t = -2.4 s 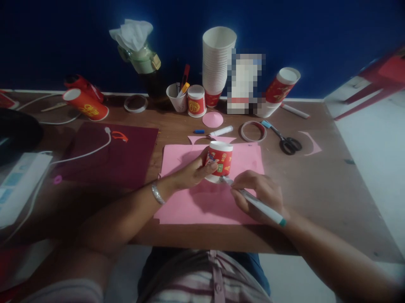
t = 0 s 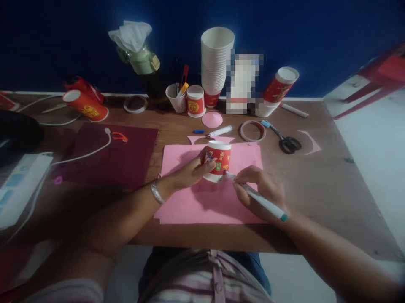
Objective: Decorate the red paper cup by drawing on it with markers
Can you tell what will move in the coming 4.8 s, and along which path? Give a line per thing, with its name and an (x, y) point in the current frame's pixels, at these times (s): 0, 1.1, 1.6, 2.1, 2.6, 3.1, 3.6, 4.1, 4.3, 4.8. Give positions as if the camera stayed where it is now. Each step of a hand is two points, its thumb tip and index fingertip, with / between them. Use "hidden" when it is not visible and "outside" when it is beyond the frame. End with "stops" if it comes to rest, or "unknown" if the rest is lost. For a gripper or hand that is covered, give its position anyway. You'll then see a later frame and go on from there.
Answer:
white marker with teal end: (256, 196) (256, 196) (256, 198) (255, 199) (255, 199) (273, 194) (246, 171) (245, 175) stops
left hand: (217, 160)/(226, 157) (216, 160)/(225, 155) (215, 159)/(224, 153) (215, 159)/(226, 151) (215, 160)/(225, 151) (215, 159)/(224, 152) (212, 153)/(223, 147) (215, 157)/(228, 159) (218, 157)/(224, 153) (219, 156)/(224, 151)
right hand: (234, 181)/(236, 185) (234, 181)/(236, 187) (233, 182)/(235, 187) (233, 184)/(235, 189) (232, 185)/(233, 189) (245, 183)/(243, 182) (225, 175)/(229, 160) (233, 173)/(228, 169) (231, 174)/(225, 170) (230, 175)/(224, 166)

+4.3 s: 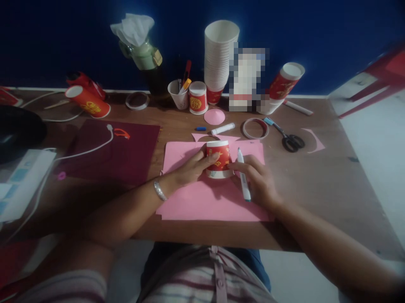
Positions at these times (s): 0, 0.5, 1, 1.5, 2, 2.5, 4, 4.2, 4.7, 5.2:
white marker with teal end: (244, 174) (244, 173) (249, 204) (253, 202) stops
right hand: (233, 172)/(227, 167) (231, 173)/(226, 164) (233, 192)/(234, 194) (234, 188)/(235, 193) (234, 187)/(235, 192) (236, 186)/(237, 192) (234, 185)/(236, 191) (234, 184)/(236, 190) (234, 185)/(236, 190) (236, 186)/(238, 193)

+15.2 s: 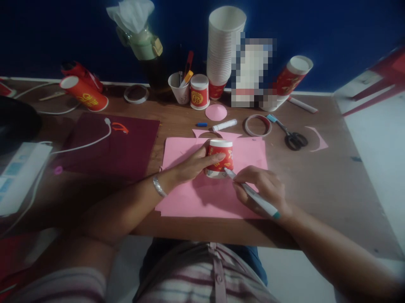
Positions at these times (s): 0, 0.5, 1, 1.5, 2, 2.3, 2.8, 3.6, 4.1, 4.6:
white marker with teal end: (252, 194) (253, 194) (254, 194) (255, 193) (255, 194) (255, 194) (256, 194) (254, 196) (254, 196) (259, 163)
left hand: (226, 154)/(227, 144) (225, 153)/(226, 145) (226, 154)/(226, 146) (225, 153)/(226, 145) (225, 152)/(226, 147) (225, 152)/(226, 149) (225, 151)/(225, 148) (226, 151)/(227, 148) (226, 151)/(227, 148) (219, 148)/(223, 144)
right hand: (235, 180)/(235, 184) (236, 179)/(237, 185) (237, 179)/(237, 185) (238, 178)/(239, 183) (238, 178)/(237, 184) (238, 178)/(238, 185) (240, 178)/(239, 185) (239, 179)/(237, 187) (237, 179)/(238, 187) (243, 165)/(239, 157)

